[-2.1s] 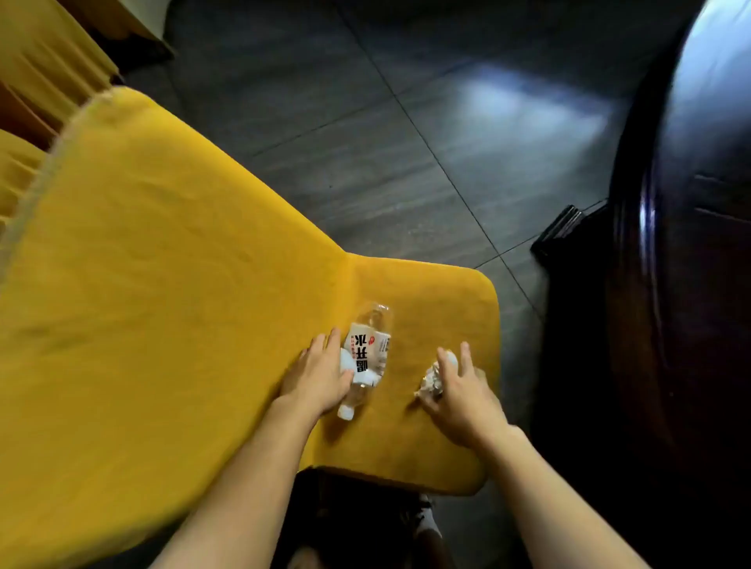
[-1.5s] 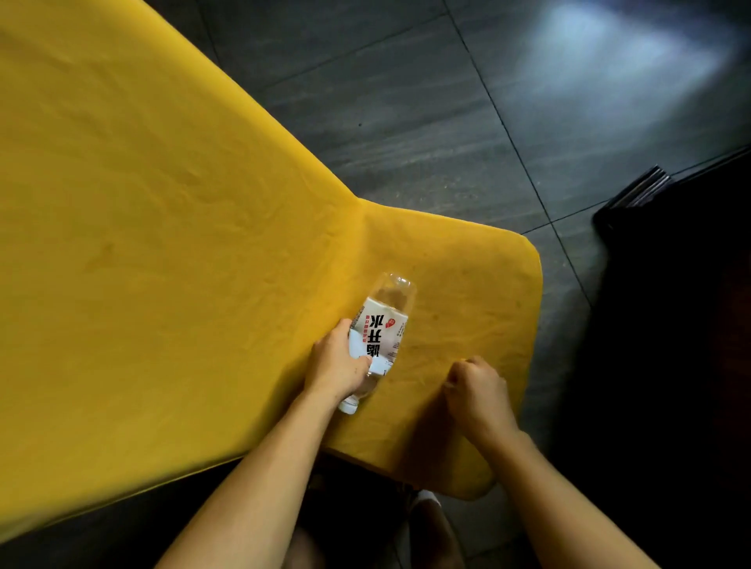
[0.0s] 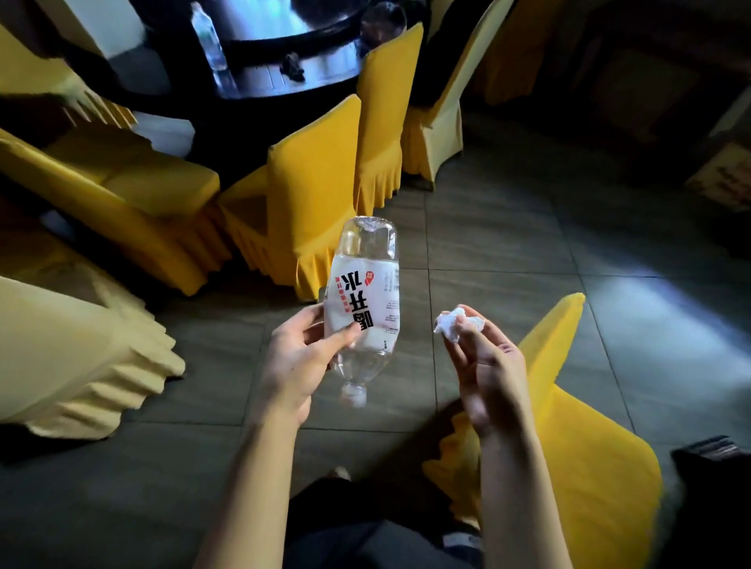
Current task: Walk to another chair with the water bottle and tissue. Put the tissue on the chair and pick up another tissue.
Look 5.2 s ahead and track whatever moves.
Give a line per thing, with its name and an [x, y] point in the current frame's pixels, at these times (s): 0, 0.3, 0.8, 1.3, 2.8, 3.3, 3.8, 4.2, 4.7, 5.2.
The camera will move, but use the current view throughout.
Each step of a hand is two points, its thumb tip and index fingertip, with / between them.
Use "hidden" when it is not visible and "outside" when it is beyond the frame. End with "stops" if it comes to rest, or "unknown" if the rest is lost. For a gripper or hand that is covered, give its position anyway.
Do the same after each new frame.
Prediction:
clear plastic water bottle with white label: [363, 303] [337, 260] [421, 132] [497, 85] outside outside outside outside outside outside
crumpled white tissue wad: [455, 323] [431, 280] [487, 146] [558, 106] outside outside outside outside outside outside
left hand: [357, 329]/[350, 305] [333, 282]/[328, 265] [412, 150]/[409, 137] [487, 99]/[486, 92] outside outside outside outside outside outside
right hand: [455, 324]/[456, 309] [432, 279]/[431, 269] [489, 148]/[490, 142] [560, 105]/[559, 103] outside outside outside outside outside outside

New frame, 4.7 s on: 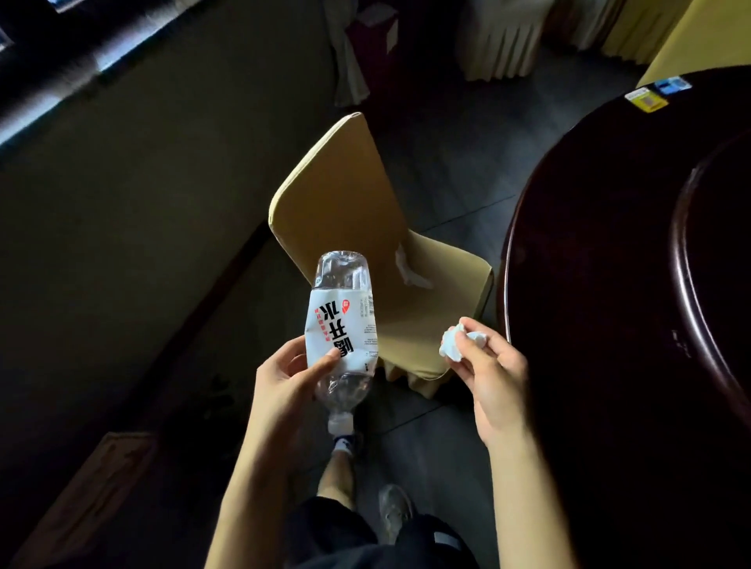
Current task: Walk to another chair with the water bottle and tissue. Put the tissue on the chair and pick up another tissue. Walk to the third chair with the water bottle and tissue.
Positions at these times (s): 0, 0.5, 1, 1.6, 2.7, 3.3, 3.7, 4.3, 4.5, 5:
clear plastic water bottle with white label: [341, 334] [364, 263] [377, 264] [379, 260] [228, 120] [104, 88] [145, 31] outside outside outside
crumpled white tissue wad: [459, 343] [417, 274] [408, 271] [405, 268] [297, 96] [195, 74] [212, 26] outside outside outside
long folded white tissue: [410, 270] [410, 270] [410, 270] [410, 258] [291, 106] hidden hidden hidden hidden hidden
left hand: [339, 357]/[337, 341] [361, 273]/[359, 271] [375, 269]/[372, 271] [377, 265]/[373, 263] [226, 135]/[223, 130] [99, 101]/[102, 96] [138, 42]/[143, 37] outside outside outside
right hand: [458, 334]/[458, 320] [413, 274]/[416, 266] [403, 269]/[405, 263] [405, 266]/[400, 268] [296, 91]/[300, 94] [193, 65]/[205, 69] [217, 24]/[215, 17] outside outside outside

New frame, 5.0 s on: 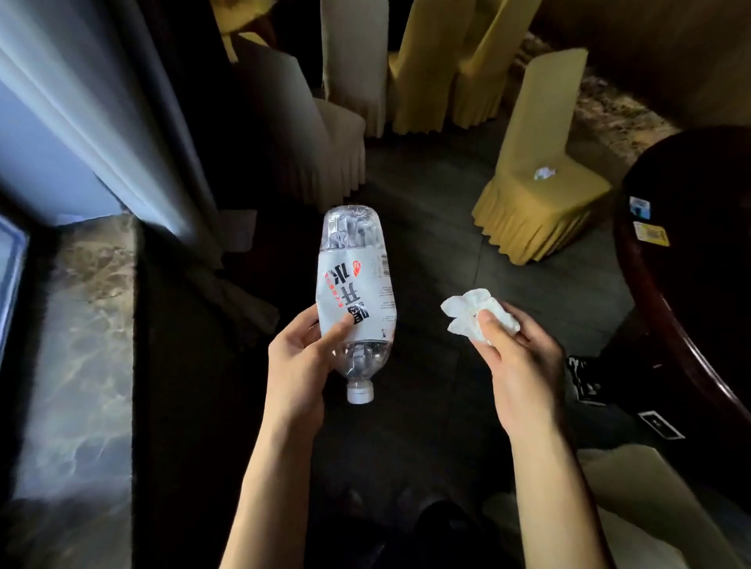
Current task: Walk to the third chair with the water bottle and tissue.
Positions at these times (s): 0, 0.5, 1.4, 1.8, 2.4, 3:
clear plastic water bottle with white label: [356, 298] [432, 185] [520, 84] [537, 64] [568, 54] [568, 87]
crumpled white tissue wad: [479, 316] [515, 206] [582, 107] [591, 80] [625, 56] [598, 101]
left hand: [349, 320]/[350, 303] [425, 200]/[425, 191] [513, 91]/[512, 91] [530, 66]/[529, 68] [563, 55]/[561, 57] [564, 91]/[564, 87]
right hand: [486, 316]/[487, 303] [521, 205]/[522, 196] [588, 105]/[586, 102] [596, 79]/[599, 74] [628, 55]/[629, 54] [600, 99]/[600, 101]

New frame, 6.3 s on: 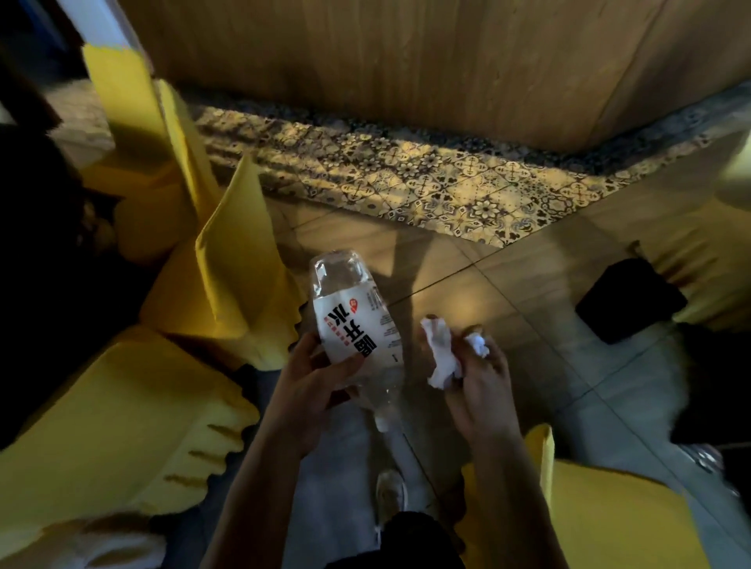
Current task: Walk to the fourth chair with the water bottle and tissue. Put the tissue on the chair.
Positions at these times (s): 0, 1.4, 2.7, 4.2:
clear plastic water bottle with white label: [358, 332] [528, 54] outside outside
crumpled white tissue wad: [452, 350] [572, 136] outside outside
left hand: [361, 361]/[350, 334] [517, 125]/[516, 121] [746, 51]/[750, 46] outside
right hand: [434, 345]/[434, 331] [566, 136]/[579, 127] outside outside

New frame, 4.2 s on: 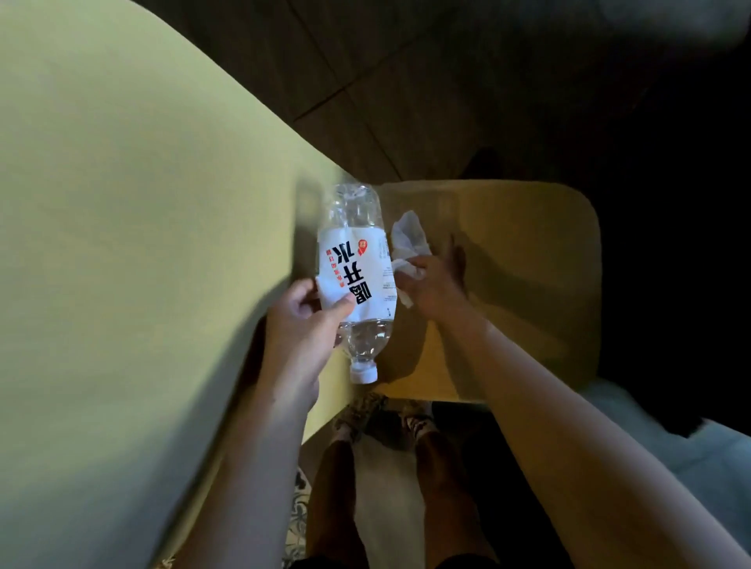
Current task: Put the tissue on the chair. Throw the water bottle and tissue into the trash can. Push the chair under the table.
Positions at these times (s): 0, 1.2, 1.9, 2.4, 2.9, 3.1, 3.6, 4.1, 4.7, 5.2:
clear plastic water bottle with white label: [357, 277] [475, 358] [535, 501] [535, 559] [511, 500] [539, 493] stops
crumpled white tissue wad: [406, 277] [522, 414] outside outside outside outside [531, 504] [536, 507] [536, 507] hidden
left hand: [354, 297]/[343, 285] [494, 418]/[494, 388] outside outside [542, 565]/[536, 539] [537, 550]/[535, 532] [543, 548]/[540, 535] outside outside unknown
right hand: [392, 276]/[401, 267] [567, 468]/[565, 470] outside outside outside outside outside outside outside unknown

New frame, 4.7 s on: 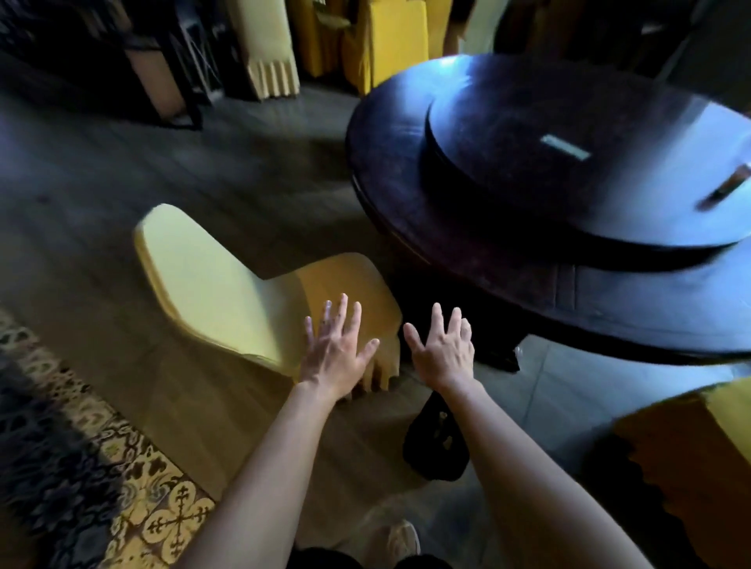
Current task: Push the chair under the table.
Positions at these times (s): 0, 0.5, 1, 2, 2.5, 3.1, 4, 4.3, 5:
chair with pale yellow cover: [282, 311] [282, 311] [282, 311] [291, 315] [279, 308] [296, 280] [360, 226] [354, 216] [316, 173]
left hand: [376, 338]/[357, 300] [103, 295]/[91, 257] [66, 267]/[58, 236] [153, 235]/[193, 220] [175, 221]/[205, 229] [226, 201]/[250, 214] [344, 159]/[361, 167] [345, 157]/[361, 164] [313, 112]/[325, 110]
right hand: [410, 323]/[442, 303] [203, 274]/[250, 248] [109, 269]/[158, 241] [166, 228]/[207, 243] [176, 231]/[212, 249] [231, 223]/[266, 231] [359, 185]/[388, 190] [359, 185]/[388, 191] [335, 126]/[365, 127]

